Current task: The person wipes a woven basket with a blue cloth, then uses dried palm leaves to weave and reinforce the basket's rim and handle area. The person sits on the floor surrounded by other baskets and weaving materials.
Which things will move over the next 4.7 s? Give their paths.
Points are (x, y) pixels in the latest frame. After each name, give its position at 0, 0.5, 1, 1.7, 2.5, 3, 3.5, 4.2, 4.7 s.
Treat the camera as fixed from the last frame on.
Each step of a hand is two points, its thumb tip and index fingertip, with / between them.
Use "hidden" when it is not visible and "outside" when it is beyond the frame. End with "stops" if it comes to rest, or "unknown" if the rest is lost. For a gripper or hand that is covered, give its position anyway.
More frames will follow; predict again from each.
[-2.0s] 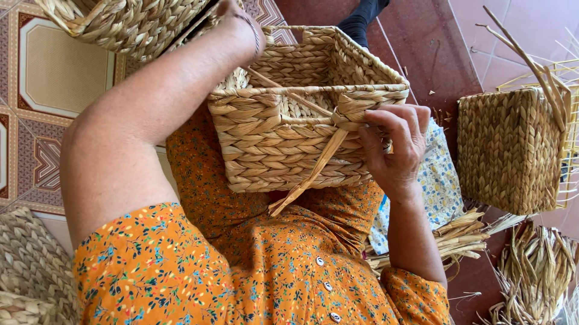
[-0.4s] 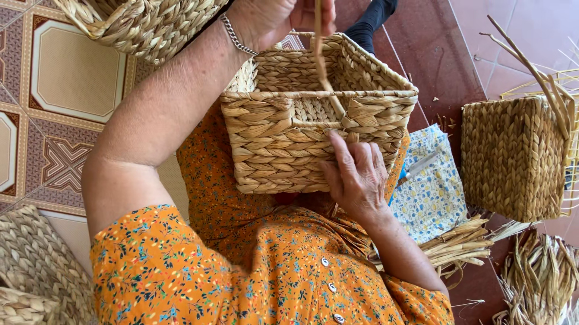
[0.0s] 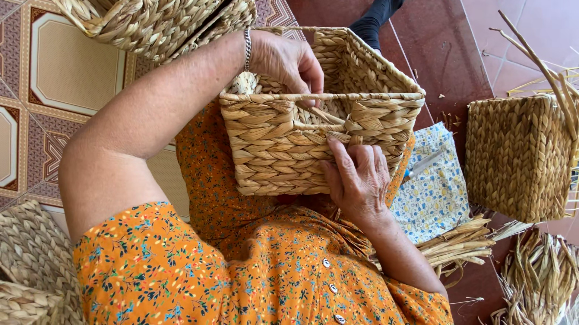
dried palm leaf strand: (318, 113) (319, 115) (330, 138) (324, 217) (290, 215) (293, 217) (289, 210) stops
dried palm leaf strand: (335, 181) (335, 181) (335, 181) (335, 181) (378, 184) (333, 134) hidden hidden (313, 115)
left hand: (313, 101)/(320, 102) (321, 107)/(322, 108) (323, 63)/(331, 58) (334, 177)/(337, 154) (313, 189)/(317, 176) (313, 189)/(320, 176) (287, 151)/(304, 142) (328, 119)/(337, 122) (295, 103)/(292, 102)
right hand: (323, 161)/(332, 138) (326, 158)/(335, 140) (362, 171)/(369, 175) (374, 306)/(378, 300) (389, 159)/(398, 151) (340, 134)/(339, 124) (339, 140)/(335, 130) (329, 132)/(339, 127) (337, 155)/(352, 140)

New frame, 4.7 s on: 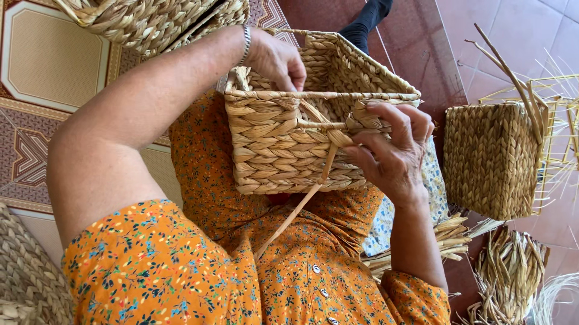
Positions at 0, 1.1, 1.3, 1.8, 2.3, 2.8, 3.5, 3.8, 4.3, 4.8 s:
dried palm leaf strand: (314, 112) (306, 117) (295, 94) (323, 90) hidden hidden (313, 142) (315, 158) (287, 140) (296, 134)
left hand: (294, 101)/(290, 99) (278, 104)/(287, 104) (268, 86)/(289, 80) (317, 70)/(324, 67) (304, 130)/(312, 129) (306, 133)/(316, 130) (295, 61)/(299, 55) (313, 164)/(319, 138) (296, 143)/(283, 138) (286, 147)/(278, 131)
right hand: (339, 151)/(355, 136) (365, 125)/(376, 95) (361, 150)/(360, 141) (325, 169)/(322, 143) (320, 172)/(309, 144) (312, 156)/(318, 142) (321, 149)/(332, 156) (318, 172)/(329, 174) (328, 136)/(323, 116) (319, 181)/(308, 172)

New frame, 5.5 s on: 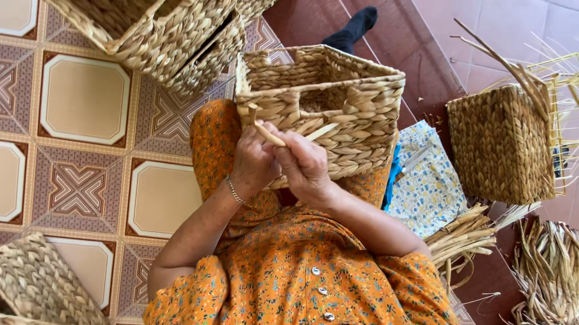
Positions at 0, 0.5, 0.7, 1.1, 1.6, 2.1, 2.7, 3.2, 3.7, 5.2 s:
woven basket with handle cutouts: (318, 113) (322, 110) (320, 104) (322, 107) (320, 107) (329, 107) (322, 111) stops
dried palm leaf strand: (271, 136) (280, 107) (293, 109) (330, 117) hidden hidden (320, 143) (327, 140) (277, 101) hidden
dried palm leaf strand: (320, 132) (322, 126) (310, 123) (324, 136) (310, 143) (294, 152) stops
left hand: (287, 136)/(281, 138) (287, 138)/(282, 132) (296, 144)/(292, 137) (318, 168)/(320, 154) (320, 176)/(316, 161) (293, 84)/(308, 77) (299, 104)/(295, 103) (286, 102)/(279, 97) (251, 85)/(239, 83) (295, 112)/(304, 110)
right hand: (276, 143)/(270, 137) (287, 137)/(275, 132) (360, 125)/(351, 112) (348, 133)/(340, 119) (318, 132)/(320, 122) (321, 133)/(318, 119) (326, 160)/(336, 129) (332, 140)/(344, 138) (332, 133)/(329, 109) (317, 155)/(303, 136)

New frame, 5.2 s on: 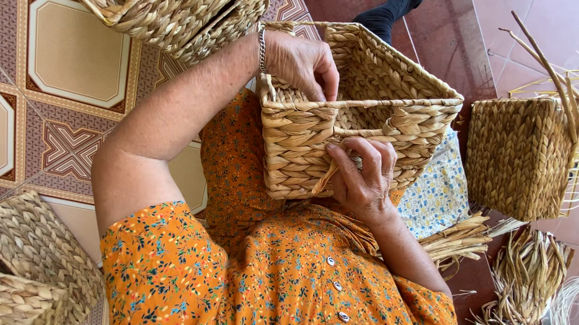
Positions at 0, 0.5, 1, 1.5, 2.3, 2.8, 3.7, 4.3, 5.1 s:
woven basket with handle cutouts: (353, 117) (352, 117) (352, 117) (353, 117) (351, 116) (355, 113) (364, 122) (359, 119) (353, 114)
dried palm leaf strand: hidden hidden hidden hidden hidden (342, 156) (304, 182) (297, 185) (310, 186)
dried palm leaf strand: (325, 178) (325, 178) (325, 178) (325, 178) (325, 178) (325, 178) (325, 178) (352, 151) hidden
left hand: (324, 110)/(333, 107) (323, 120)/(331, 121) (330, 125)/(335, 128) (327, 127)/(334, 132) (327, 132)/(335, 131) (341, 106)/(354, 68) (326, 167)/(345, 149) (311, 177)/(319, 162) (288, 110)/(303, 109)
right hand: (341, 164)/(332, 145) (339, 166)/(333, 143) (334, 173)/(336, 145) (336, 147)/(339, 140) (332, 144)/(337, 140) (365, 166)/(365, 170) (302, 251)/(300, 247) (338, 164)/(358, 156) (339, 137)/(339, 130)

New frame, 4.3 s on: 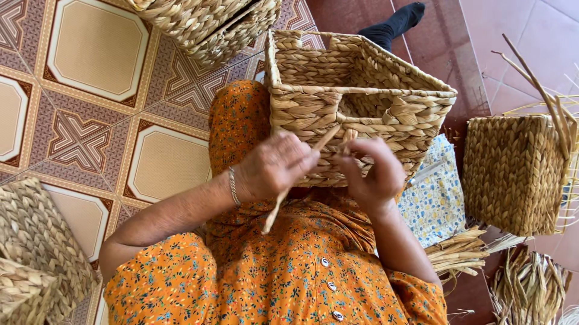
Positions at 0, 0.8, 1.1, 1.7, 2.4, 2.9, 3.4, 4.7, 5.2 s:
dried palm leaf strand: (297, 173) (309, 177) stops
dried palm leaf strand: (348, 140) hidden hidden (336, 123) (337, 123) (337, 123) (346, 131) hidden hidden
left hand: (310, 167)/(318, 152) (291, 100)/(305, 99) (327, 94)/(336, 93) (333, 127)/(335, 131) (328, 126)/(340, 130) (332, 122)/(336, 125) (317, 115)/(326, 115) (299, 113)/(316, 120) (306, 115)/(315, 120)
right hand: (336, 153)/(354, 143) (337, 131)/(337, 122) (336, 123)/(343, 121) (337, 132)/(335, 125) (328, 130)/(330, 124) (325, 135)/(327, 131) (348, 132)/(351, 122) (321, 148)/(319, 133) (349, 130)/(350, 123)

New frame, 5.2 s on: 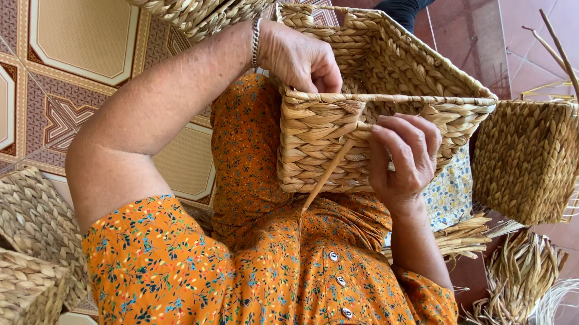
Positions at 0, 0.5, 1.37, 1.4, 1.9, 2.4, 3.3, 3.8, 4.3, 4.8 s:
woven basket with handle cutouts: (378, 107) (387, 108) (416, 124) (417, 123) (410, 126) (409, 127) stops
dried palm leaf strand: (323, 179) (365, 146) (437, 206) (437, 206) (425, 203) (425, 202) (419, 197) (418, 197) (419, 199) (414, 202)
left hand: (322, 113)/(331, 116) (326, 129)/(330, 104) (337, 137)/(346, 143) (331, 134)/(344, 143) (341, 158)/(353, 149) (337, 156)/(349, 150) (337, 160)/(344, 151) (343, 157)/(345, 152) stops
right hand: (372, 134)/(375, 129) (353, 174)/(345, 163) (388, 182)/(409, 175) (387, 182)/(409, 174) (379, 174)/(405, 178) (380, 173)/(402, 175) (383, 171)/(403, 175) (381, 169)/(401, 172) (377, 170)/(401, 168) (379, 172)/(391, 164)

